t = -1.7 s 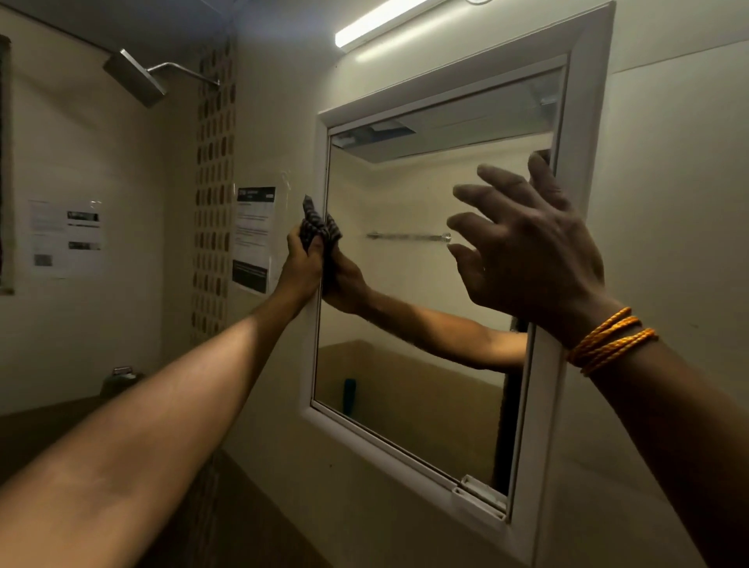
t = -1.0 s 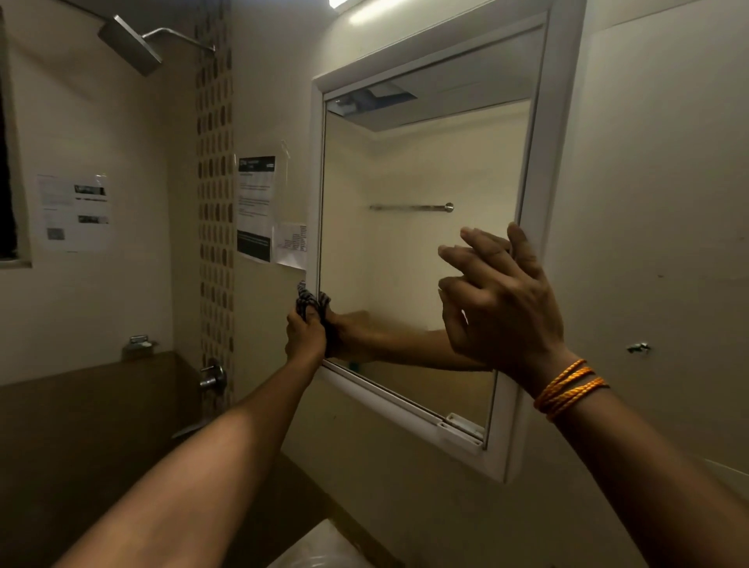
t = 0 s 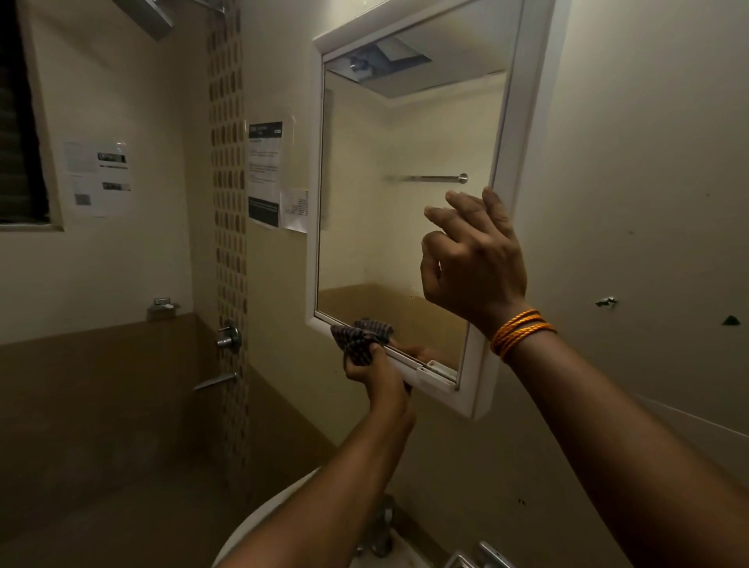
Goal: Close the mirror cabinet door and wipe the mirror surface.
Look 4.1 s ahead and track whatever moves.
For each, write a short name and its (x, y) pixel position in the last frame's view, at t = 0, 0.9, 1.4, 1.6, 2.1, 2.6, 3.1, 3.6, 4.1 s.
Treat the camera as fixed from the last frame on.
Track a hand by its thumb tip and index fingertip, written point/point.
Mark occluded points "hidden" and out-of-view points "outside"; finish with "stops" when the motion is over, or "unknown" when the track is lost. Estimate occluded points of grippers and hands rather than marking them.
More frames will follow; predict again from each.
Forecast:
dark checkered cloth: (356, 343) (425, 324) (429, 272) (441, 216) (473, 78) (420, 54) (339, 72) (386, 97) (473, 85)
left hand: (378, 348)/(354, 347) (449, 341)/(428, 313) (466, 309)/(445, 257) (478, 263)/(460, 205) (513, 110)/(496, 54) (426, 83)/(426, 36) (356, 84)/(343, 54) (414, 81)/(383, 68) (501, 140)/(493, 80)
right hand: (436, 241)/(438, 246) (462, 228)/(446, 199) (446, 231)/(456, 192) (460, 212)/(479, 170) (480, 127)/(521, 80) (452, 154)/(463, 111) (452, 167)/(465, 126) (453, 160)/(487, 109) (460, 165)/(504, 112)

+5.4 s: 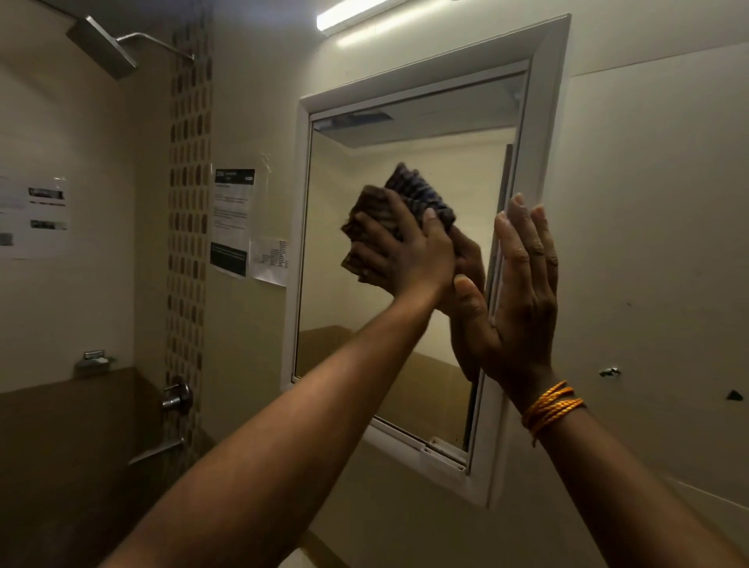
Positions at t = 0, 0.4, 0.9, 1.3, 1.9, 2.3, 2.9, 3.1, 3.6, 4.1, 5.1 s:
dark checkered cloth: (392, 219) (463, 222) (424, 266) (327, 257) (395, 297) (446, 329) (331, 316) (314, 319) (367, 351) (430, 376) (455, 287)
left hand: (428, 209)/(387, 190) (515, 265)/(482, 210) (423, 303)/(435, 254) (346, 278)/(331, 238) (435, 299)/(393, 274) (478, 376)/(469, 320) (341, 339)/(331, 299) (337, 334)/(315, 304) (387, 343)/(354, 332) (489, 396)/(429, 354) (484, 330)/(475, 271)
right hand: (462, 271)/(500, 220) (473, 272)/(515, 223) (453, 321)/(484, 267) (447, 329)/(481, 273) (470, 336)/(494, 275) (457, 358)/(486, 294) (439, 373)/(469, 311) (440, 371)/(470, 311) (449, 370)/(473, 313) (470, 382)/(486, 314) (479, 298)/(505, 252)

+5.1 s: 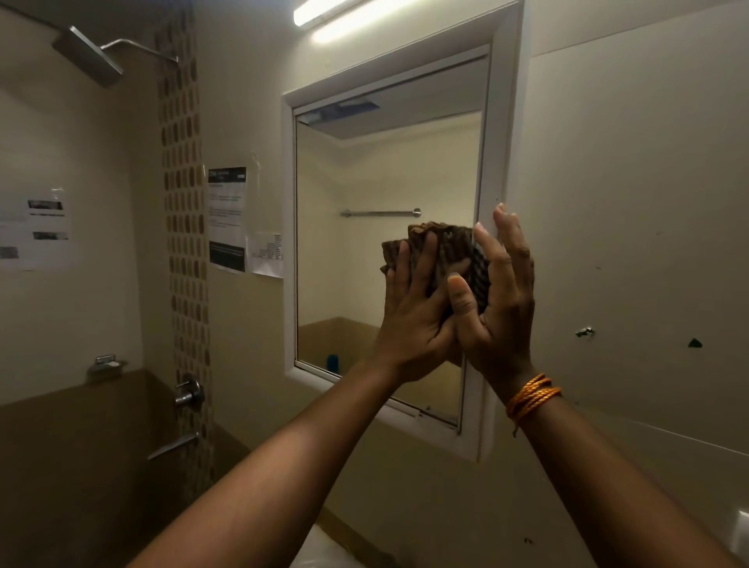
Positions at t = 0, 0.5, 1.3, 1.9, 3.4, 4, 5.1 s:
dark checkered cloth: (437, 263) (456, 105) (348, 122) (360, 148) (315, 217) (403, 248) (321, 278)
left hand: (464, 301)/(454, 247) (490, 144)/(472, 93) (363, 153)/(351, 107) (392, 143)/(357, 125) (341, 221)/(314, 201) (448, 254)/(405, 226) (341, 294)/(318, 263)
right hand: (455, 270)/(478, 227) (467, 191)/(501, 151) (451, 218)/(478, 172) (456, 217)/(484, 172) (450, 260)/(477, 216) (464, 272)/(480, 233) (445, 322)/(472, 279)

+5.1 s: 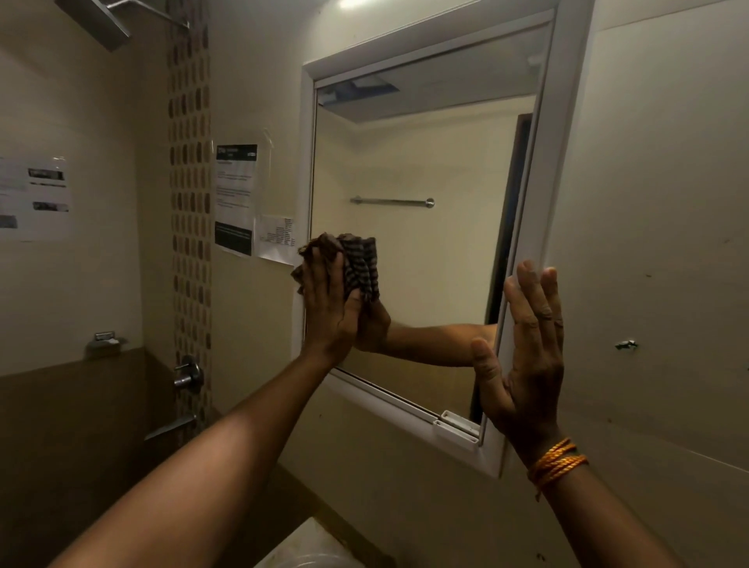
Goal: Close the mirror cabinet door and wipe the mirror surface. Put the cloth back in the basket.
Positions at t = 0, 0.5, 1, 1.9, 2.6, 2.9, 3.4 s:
dark checkered cloth: (336, 268) (362, 312) (446, 347) (514, 528) outside outside outside
left hand: (358, 286)/(334, 251) (389, 303)/(355, 295) (520, 373)/(438, 322) (452, 458)/(522, 469) outside outside outside
right hand: (480, 327)/(512, 280) (475, 336)/(505, 284) (507, 357)/(530, 297) (558, 506)/(544, 458) outside outside outside

